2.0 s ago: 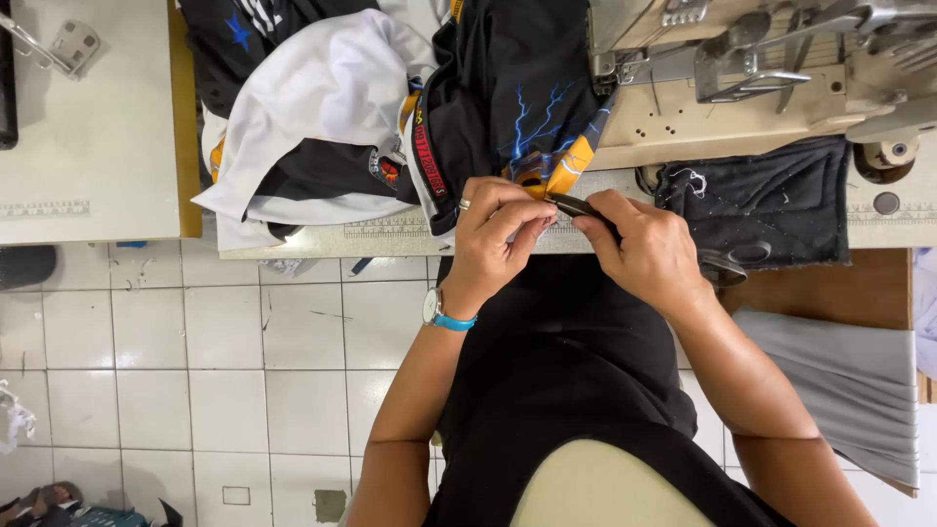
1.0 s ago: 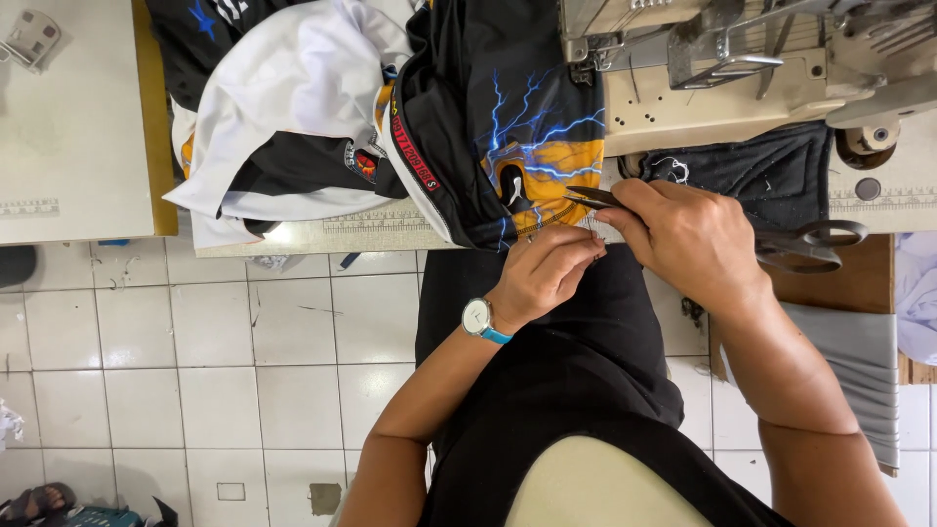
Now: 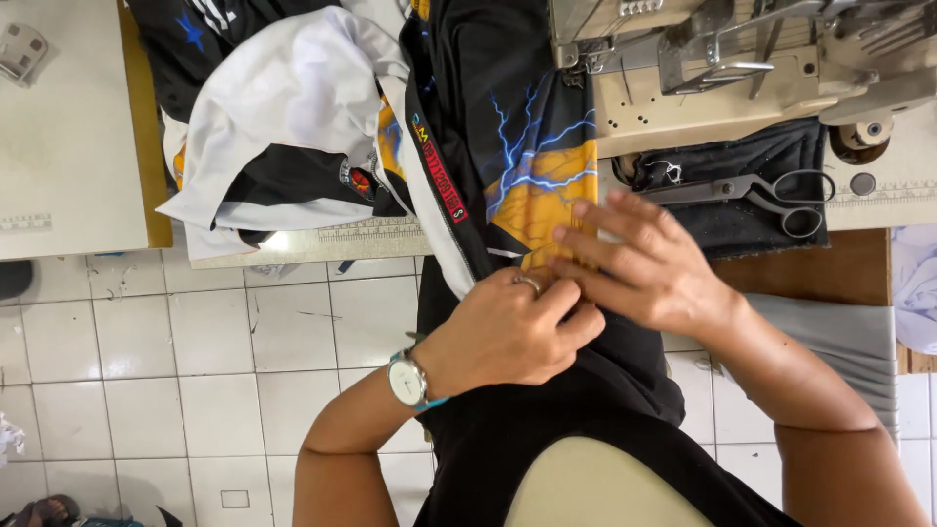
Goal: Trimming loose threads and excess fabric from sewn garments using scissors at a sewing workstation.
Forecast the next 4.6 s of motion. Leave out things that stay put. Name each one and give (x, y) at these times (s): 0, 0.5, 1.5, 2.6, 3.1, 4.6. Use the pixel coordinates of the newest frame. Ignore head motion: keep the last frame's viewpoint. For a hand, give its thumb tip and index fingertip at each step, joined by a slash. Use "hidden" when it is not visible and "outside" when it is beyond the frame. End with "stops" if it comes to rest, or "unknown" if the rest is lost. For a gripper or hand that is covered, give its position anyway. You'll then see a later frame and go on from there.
large dark metal scissors: (728, 190) (728, 190) (728, 190) (728, 190) (728, 190) (638, 167)
black and white jersey with orange lightning print: (417, 135) (413, 121) (390, 118) (388, 111) (369, 94) (364, 108)
left hand: (574, 324)/(578, 311) (565, 183)/(561, 138) (543, 59)/(538, 37) (525, 22)/outside outside (546, 91)/(538, 103)
right hand: (563, 276)/(558, 274) (583, 281)/(560, 276) (574, 153)/(576, 166) (632, 218)/(650, 164) (613, 224)/(618, 176) (676, 239)/(686, 225)

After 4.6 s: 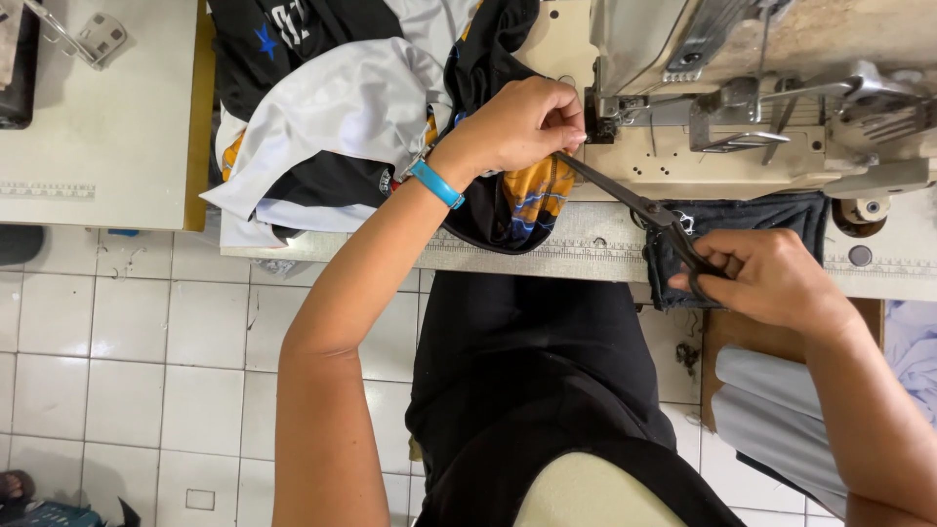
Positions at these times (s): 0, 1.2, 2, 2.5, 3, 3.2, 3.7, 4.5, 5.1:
large dark metal scissors: (654, 214) (602, 257) (623, 236) (628, 234) (634, 236) (637, 237) (630, 238) (636, 241) (634, 247)
left hand: (580, 135)/(572, 144) (497, 156)/(474, 158) (509, 200)/(477, 172) (507, 205)/(475, 170) (510, 210)/(467, 175) (509, 208)/(470, 175) (515, 213)/(501, 197) (517, 219)/(503, 201) (525, 226)/(512, 204)
right hand: (684, 284)/(694, 272) (634, 323)/(638, 332) (661, 281)/(684, 286) (671, 274)/(694, 283) (696, 261)/(701, 285) (660, 279)/(700, 281) (669, 271)/(695, 282) (671, 276)/(695, 285) (662, 278)/(700, 289)

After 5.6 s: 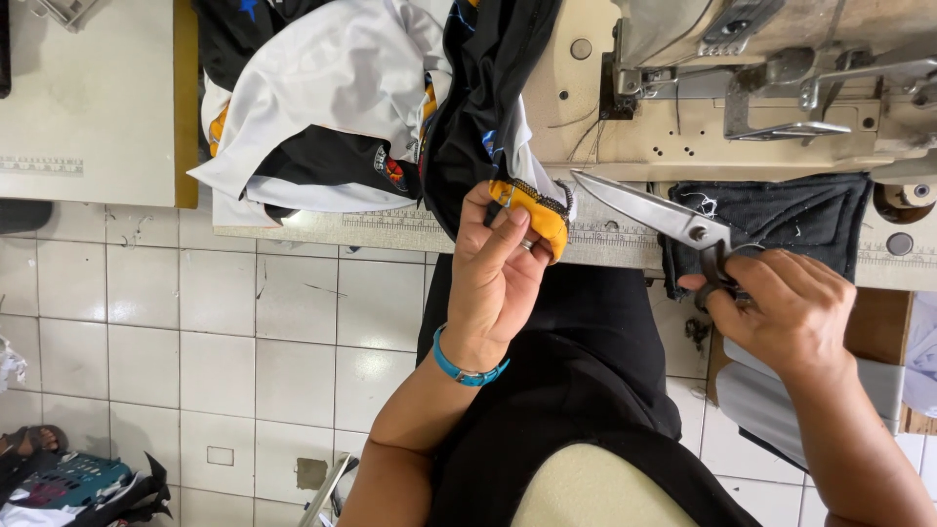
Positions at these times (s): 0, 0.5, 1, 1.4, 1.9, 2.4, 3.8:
large dark metal scissors: (682, 225) (732, 213) (749, 224) (736, 228) (752, 267) (637, 278) (700, 300)
black and white jersey with orange lightning print: (410, 117) (410, 114) (431, 127) (418, 125) (413, 132) (412, 131) (431, 143)
left hand: (522, 216)/(501, 189) (522, 227)/(466, 189) (576, 242)/(591, 209) (482, 234)/(470, 205) (534, 248)/(527, 246) (518, 252)/(507, 239) (578, 272)/(560, 226)
right hand: (694, 270)/(733, 274) (799, 263)/(796, 246) (580, 267)/(582, 219) (670, 228)/(691, 188) (689, 230)/(689, 226) (581, 252)/(586, 237) (593, 269)/(597, 260)

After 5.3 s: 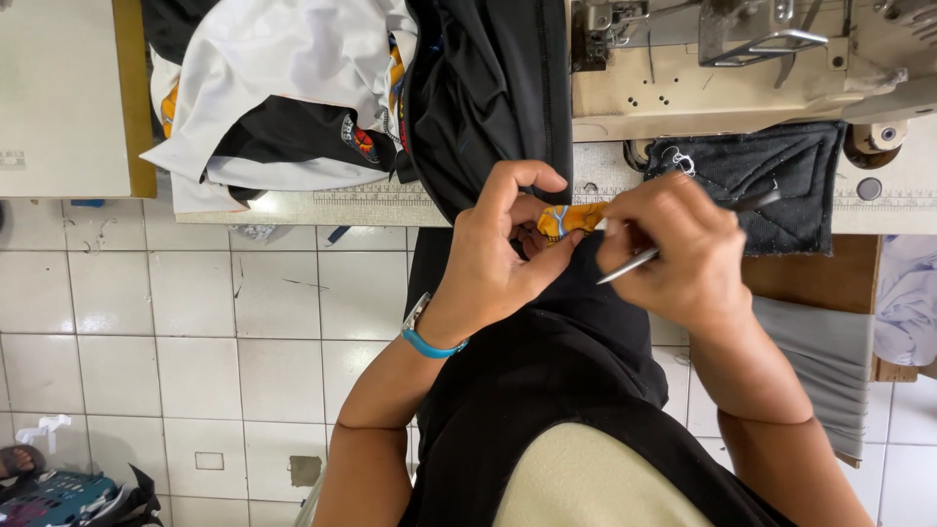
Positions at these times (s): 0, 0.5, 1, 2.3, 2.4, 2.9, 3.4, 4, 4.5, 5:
large dark metal scissors: (688, 237) (686, 234) (691, 228) (659, 244) (682, 216) (690, 210) (695, 212) (699, 214) (731, 196) (679, 193)
left hand: (577, 234)/(554, 183) (576, 229)/(544, 186) (579, 223)/(543, 183) (548, 198)/(505, 166) (536, 198)/(492, 166) (555, 209)/(509, 171) (556, 213)/(511, 170) (556, 215)/(513, 172) (560, 213)/(517, 171) (548, 212)/(514, 169)
right hand: (614, 213)/(605, 216) (600, 211)/(593, 213) (595, 207)/(594, 207) (606, 211)/(608, 211) (609, 281)/(625, 185) (608, 210)/(609, 204) (608, 209)/(608, 200) (606, 215)/(625, 195) (675, 194)/(659, 173) (612, 186)/(617, 153)

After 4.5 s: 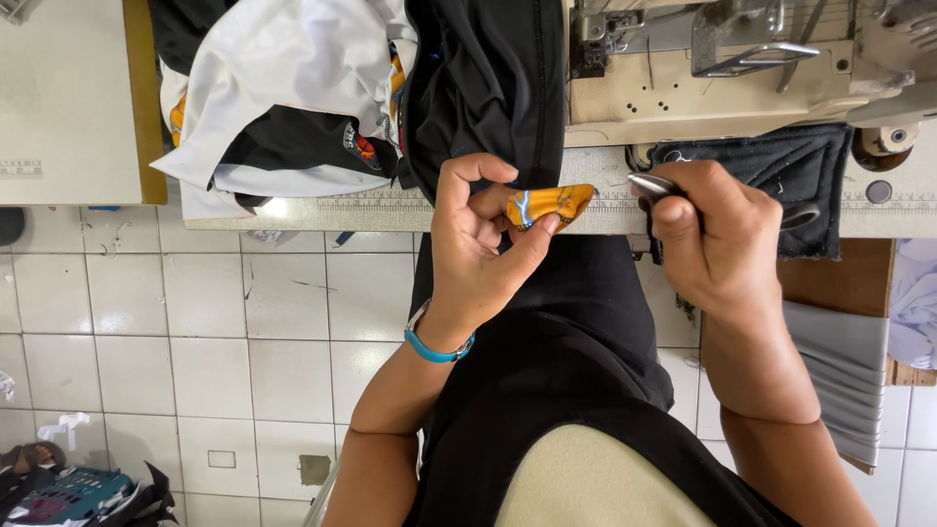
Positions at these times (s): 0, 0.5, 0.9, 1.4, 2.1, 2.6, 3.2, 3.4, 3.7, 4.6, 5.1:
large dark metal scissors: (725, 205) (672, 203) (641, 222) (651, 226) (676, 256) (684, 269) (681, 266) (678, 265) (645, 271) (641, 281) (641, 279)
left hand: (553, 223)/(510, 182) (541, 222)/(507, 180) (548, 243)/(506, 168) (555, 230)/(540, 179) (508, 239)/(514, 271) (494, 227)/(510, 275) (523, 226)/(517, 265) (519, 224)/(504, 262) (528, 225)/(518, 241) (512, 236)/(487, 219) (538, 253)/(492, 224)
right hand: (667, 204)/(653, 181) (604, 196)/(610, 163) (578, 216)/(583, 214) (581, 204)/(586, 198) (586, 249)/(587, 249) (589, 250)/(584, 253) (597, 240)/(595, 241) (585, 252)/(591, 238) (557, 245)/(565, 238) (568, 242)/(562, 248) (564, 241)/(554, 241)

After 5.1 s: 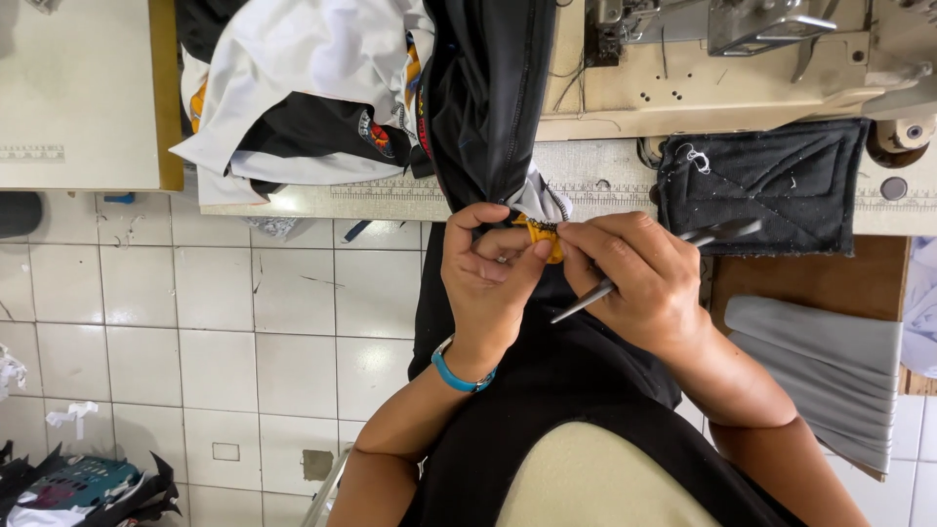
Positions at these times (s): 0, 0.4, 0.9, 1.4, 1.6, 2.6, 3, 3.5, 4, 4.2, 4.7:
large dark metal scissors: (653, 268) (655, 247) (646, 252) (657, 248) (661, 248) (662, 249) (663, 243) (771, 204) (707, 229) stops
black and white jersey with orange lightning print: (404, 97) (399, 98) (400, 97) (401, 98) (400, 99) (399, 100) (399, 101) (389, 94) (369, 249) (404, 348) (565, 300)
left hand: (550, 243)/(504, 214) (545, 239)/(505, 211) (531, 233)/(493, 210) (533, 237)/(495, 212) (537, 238)/(499, 210) (542, 244)/(509, 213) (537, 243)/(502, 212) (441, 229)/(419, 211) (463, 474)/(498, 398) (467, 338)/(470, 269) (407, 321)/(399, 325)
right hand: (576, 230)/(567, 230) (582, 223)/(579, 220) (582, 245)/(590, 238) (582, 241)/(586, 233) (586, 240)/(588, 229) (586, 244)/(588, 227) (591, 237)/(592, 219) (690, 161)/(695, 146) (470, 283)/(476, 207) (485, 456)/(473, 413) (753, 343)/(731, 300)

